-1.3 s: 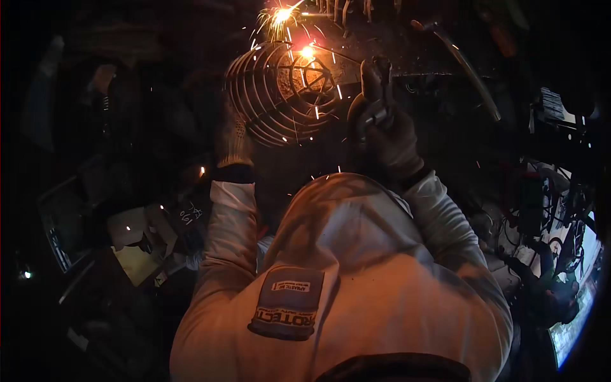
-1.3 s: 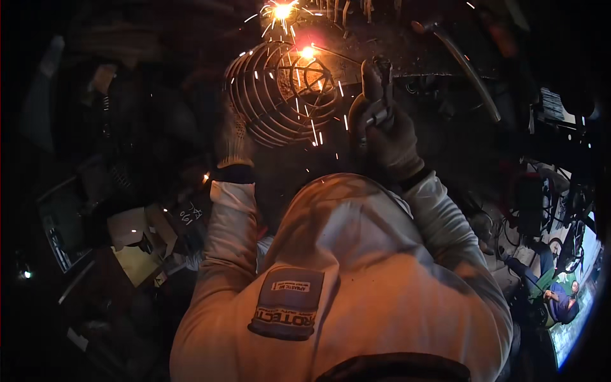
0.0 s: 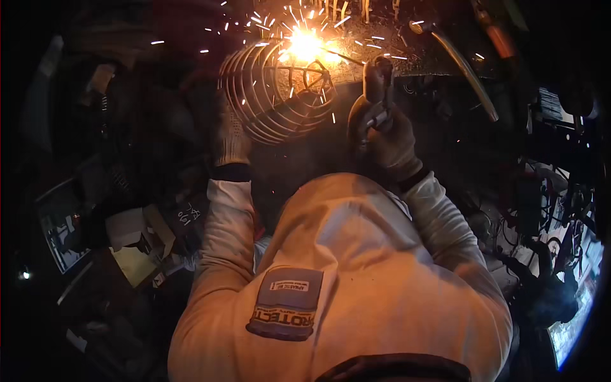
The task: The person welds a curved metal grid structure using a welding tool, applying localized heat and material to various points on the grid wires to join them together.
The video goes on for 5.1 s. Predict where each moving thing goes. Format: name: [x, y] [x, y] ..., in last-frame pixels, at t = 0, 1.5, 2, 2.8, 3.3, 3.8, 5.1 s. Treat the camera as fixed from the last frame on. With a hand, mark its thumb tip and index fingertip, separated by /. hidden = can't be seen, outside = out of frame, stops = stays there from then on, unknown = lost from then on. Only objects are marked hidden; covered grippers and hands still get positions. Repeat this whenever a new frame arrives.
curved metal wire cage: [276, 91] [279, 90] [285, 95] [283, 96] [287, 96] stops
welding electrode holder with rod: [374, 98] [377, 108] [370, 109] [368, 111] [372, 110] [370, 112] [375, 103]
left hand: [229, 105]/[227, 92] [223, 95]/[224, 94] [226, 92]/[231, 89] [237, 108]/[235, 108] [236, 102]/[232, 86] [228, 96]/[228, 87] [237, 107]/[231, 87]
right hand: [364, 130]/[366, 117] [370, 131]/[374, 107] [365, 134]/[370, 115] [365, 129]/[367, 116] [366, 137]/[366, 116] [365, 134]/[370, 117] [370, 127]/[371, 116]

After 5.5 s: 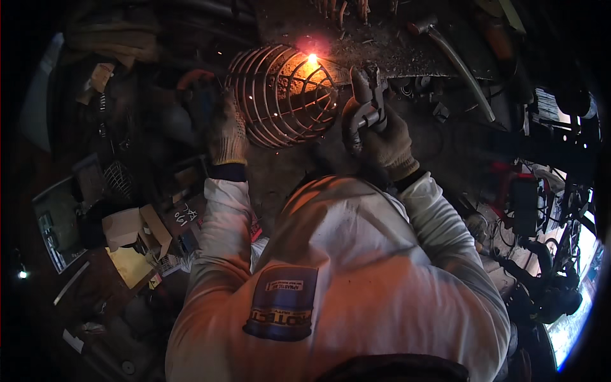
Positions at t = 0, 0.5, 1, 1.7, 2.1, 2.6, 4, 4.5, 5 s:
left hand: [234, 106]/[226, 89] [235, 107]/[228, 91] [233, 115]/[230, 97] [232, 103]/[227, 85] [224, 95]/[226, 91] [235, 87]/[233, 89] [236, 89]/[235, 98] [235, 97]/[236, 98] [244, 95]/[233, 87]
right hand: [358, 126]/[364, 110] [359, 130]/[363, 113] [362, 128]/[359, 116] [366, 129]/[372, 107] [369, 131]/[373, 109] [369, 135]/[373, 112] [363, 138]/[366, 123] [361, 134]/[360, 123] [364, 132]/[371, 115]

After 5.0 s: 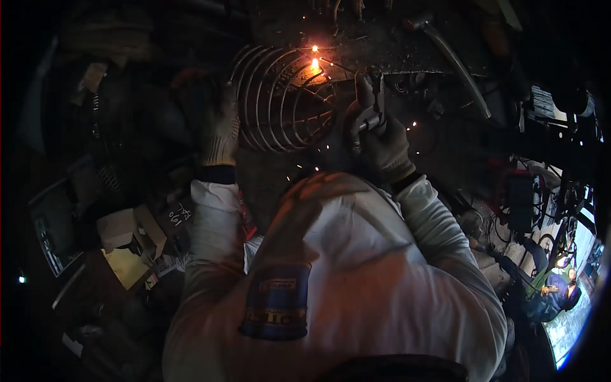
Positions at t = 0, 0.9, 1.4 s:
right hand: [359, 129]/[366, 112] [356, 131]/[353, 124] [360, 130]/[364, 114]

